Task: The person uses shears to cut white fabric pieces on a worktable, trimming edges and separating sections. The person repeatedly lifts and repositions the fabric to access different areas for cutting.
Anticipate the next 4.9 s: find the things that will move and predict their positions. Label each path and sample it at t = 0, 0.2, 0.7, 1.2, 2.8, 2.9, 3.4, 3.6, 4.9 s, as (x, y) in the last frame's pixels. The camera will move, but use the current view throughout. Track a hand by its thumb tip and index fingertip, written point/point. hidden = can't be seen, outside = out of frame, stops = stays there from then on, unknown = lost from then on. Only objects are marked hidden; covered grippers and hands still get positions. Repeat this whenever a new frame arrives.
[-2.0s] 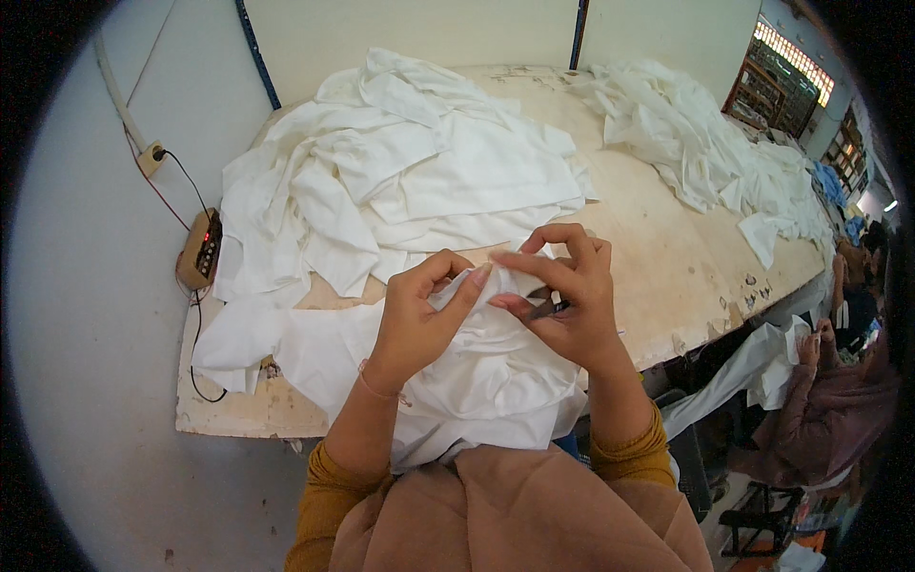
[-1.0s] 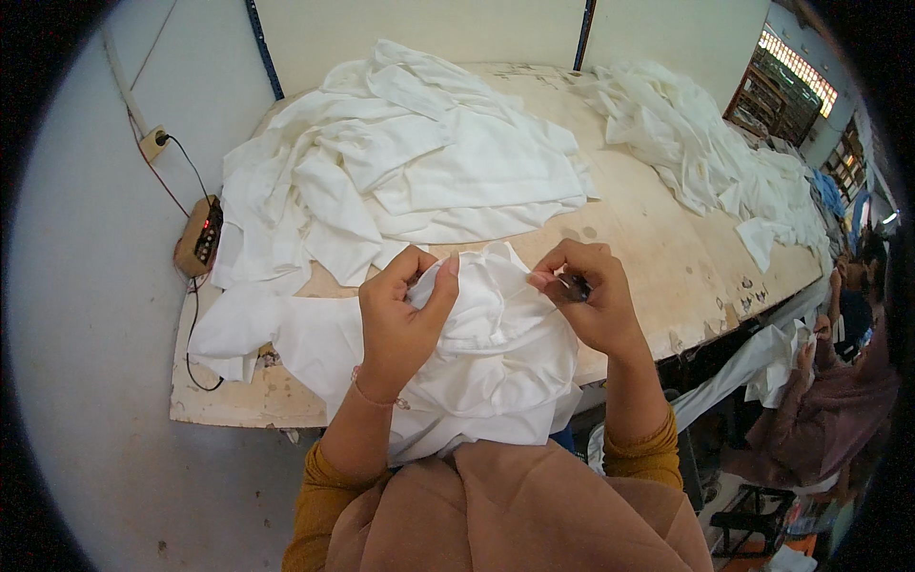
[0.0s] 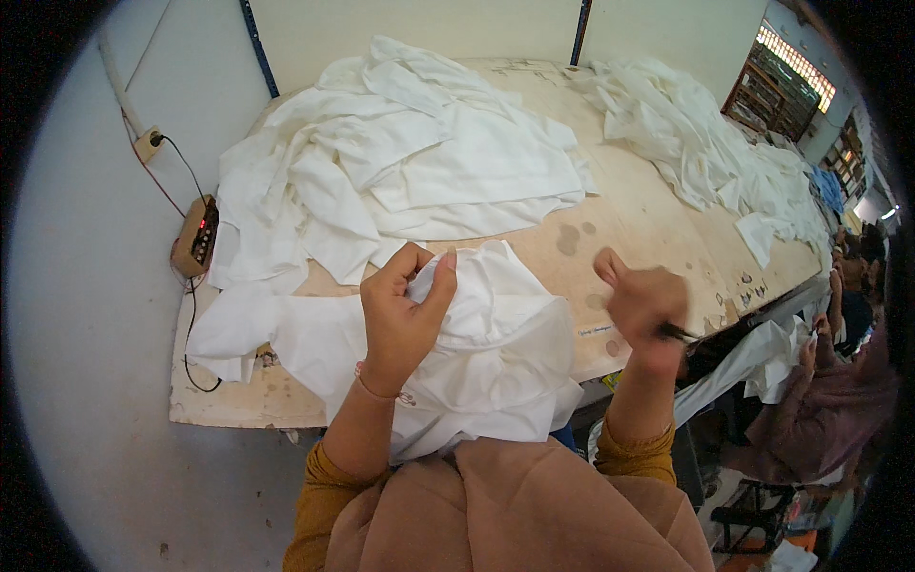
black thread snips: (675, 333) (573, 310) (531, 354) (526, 323) (626, 279) (594, 283) (586, 354) (591, 340) (582, 257)
white shirt: (472, 357) (471, 356) (460, 357) (437, 348) (464, 328) (469, 327) (476, 334) (478, 333) (467, 307)
left hand: (450, 258)/(432, 281) (446, 256)/(431, 280) (451, 241)/(439, 270) (392, 319)/(357, 327) (386, 297)/(379, 264) (395, 292)/(389, 259) (453, 355)/(455, 351) (458, 354)/(449, 347) (421, 364)/(418, 365)
right hand: (595, 368)/(592, 344) (531, 331)/(540, 317) (499, 357)/(492, 322) (504, 325)/(486, 295) (600, 262)/(578, 275) (570, 270)/(561, 285) (548, 363)/(545, 353) (554, 347)/(556, 339) (573, 261)/(571, 244)

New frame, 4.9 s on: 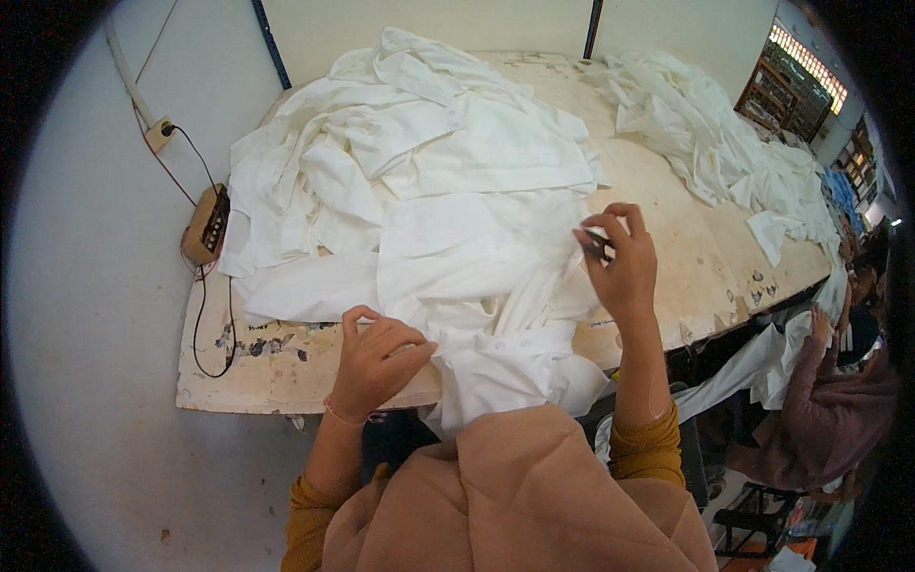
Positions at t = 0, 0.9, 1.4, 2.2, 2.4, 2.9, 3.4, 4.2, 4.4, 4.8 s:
black thread snips: (596, 247) (557, 294) (591, 299) (540, 311) (528, 318) (598, 357) (538, 311) (516, 328) (515, 328) (559, 342)
white shirt: (479, 293) (484, 312) (485, 307) stops
left hand: (431, 349)/(428, 350) (438, 300)/(441, 305) (469, 340)/(454, 324) (469, 333)/(445, 322) (471, 333)/(447, 324) (469, 328)/(445, 322) (465, 325)/(443, 314) (475, 338)/(445, 324) (478, 341)/(448, 325) (476, 333)/(447, 320)
right hand: (586, 251)/(585, 234) (532, 299)/(531, 249) (530, 324)/(534, 319) (517, 328)/(521, 296) (513, 332)/(508, 305) (550, 369)/(557, 366) (525, 320)/(522, 296) (523, 334)/(501, 315) (522, 335)/(498, 315) (516, 348)/(518, 314)

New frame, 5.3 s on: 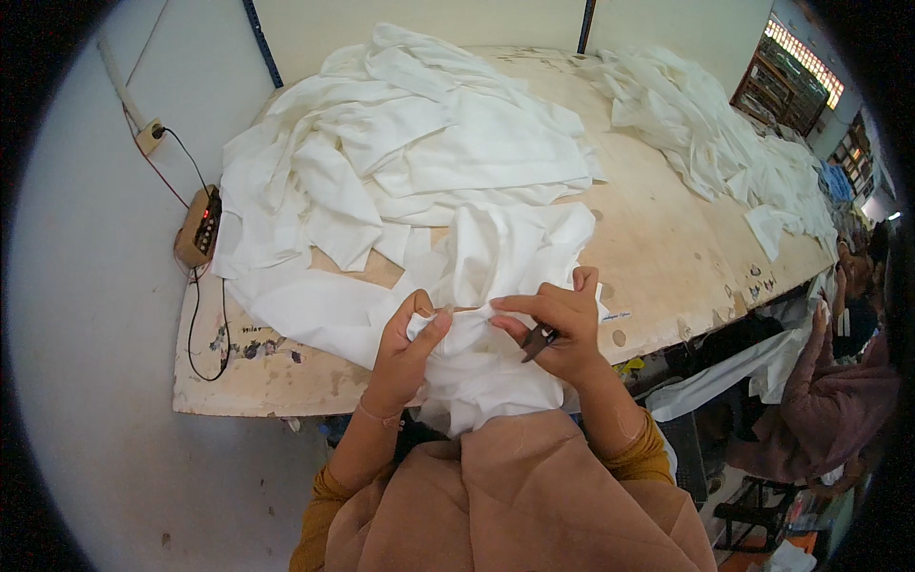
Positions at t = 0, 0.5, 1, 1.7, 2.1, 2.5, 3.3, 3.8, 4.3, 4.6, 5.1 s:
black thread snips: (539, 342) (523, 312) (517, 317) (536, 347) (569, 365) (509, 349) (607, 267) (583, 245) (656, 291) (562, 267) (595, 242)
white shirt: (479, 303) (476, 302) (473, 302) (464, 309) (469, 312) (468, 310) (488, 306) (497, 300) (516, 326) (514, 325) (524, 328)
left hand: (446, 311)/(426, 322) (440, 310)/(423, 322) (445, 311)/(426, 324) (441, 361)/(439, 362) (442, 355)/(437, 361) (445, 358)/(438, 365) (420, 319)/(402, 281) (522, 357)/(518, 324) (496, 311)/(488, 281) (510, 314)/(493, 277) (489, 326)/(479, 287)
right hand: (499, 322)/(507, 317) (506, 333)/(507, 299) (510, 323)/(496, 304) (507, 341)/(488, 314) (520, 385)/(521, 366) (489, 365)/(494, 341) (597, 260)/(581, 262) (558, 259)/(561, 254) (616, 308)/(606, 300) (544, 272)/(540, 276) (555, 245)/(558, 249)

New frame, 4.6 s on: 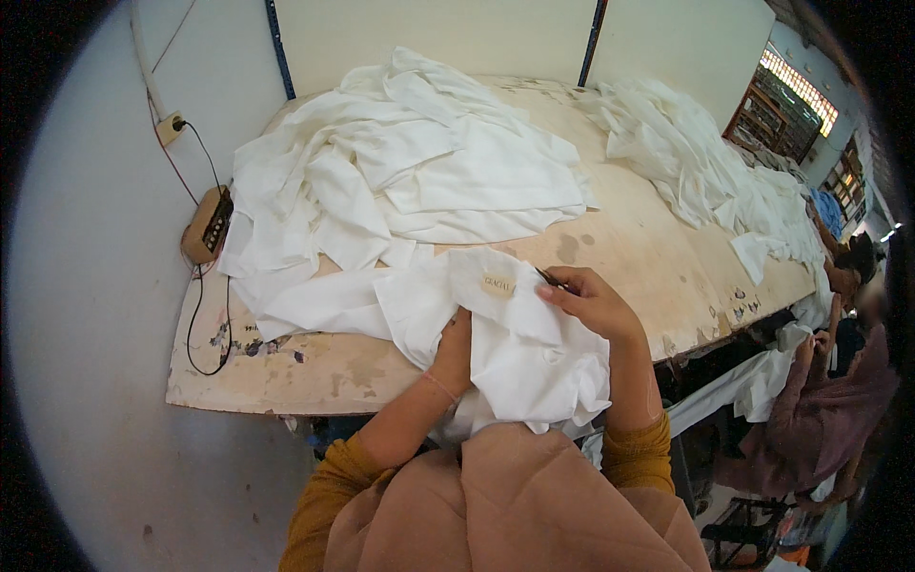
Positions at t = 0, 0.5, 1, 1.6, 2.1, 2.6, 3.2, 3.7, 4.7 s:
black thread snips: (555, 282) (585, 257) (558, 251) (562, 270) hidden hidden hidden (437, 139) hidden
white shirt: (508, 336) (519, 336) (510, 318) (515, 333) (615, 350) (718, 434) hidden hidden hidden
white shirt: hidden hidden hidden hidden (464, 163) (464, 163) (464, 163) (464, 145) (521, 280)
left hand: (503, 327)/(489, 292) (485, 334)/(477, 299) (533, 343)/(522, 332) (449, 341)/(447, 340) (592, 419)/(610, 401) (513, 384)/(528, 366) (386, 348)/(354, 309) (388, 348)/(354, 314) (394, 353)/(370, 317)
right hand: (538, 284)/(534, 290) (549, 259)/(552, 263) (528, 254)/(531, 262) (546, 273)/(547, 260) (756, 383)/(763, 367) (850, 463)/(857, 462) (764, 310)/(768, 293) (435, 146)/(430, 131) (707, 278)/(718, 268)

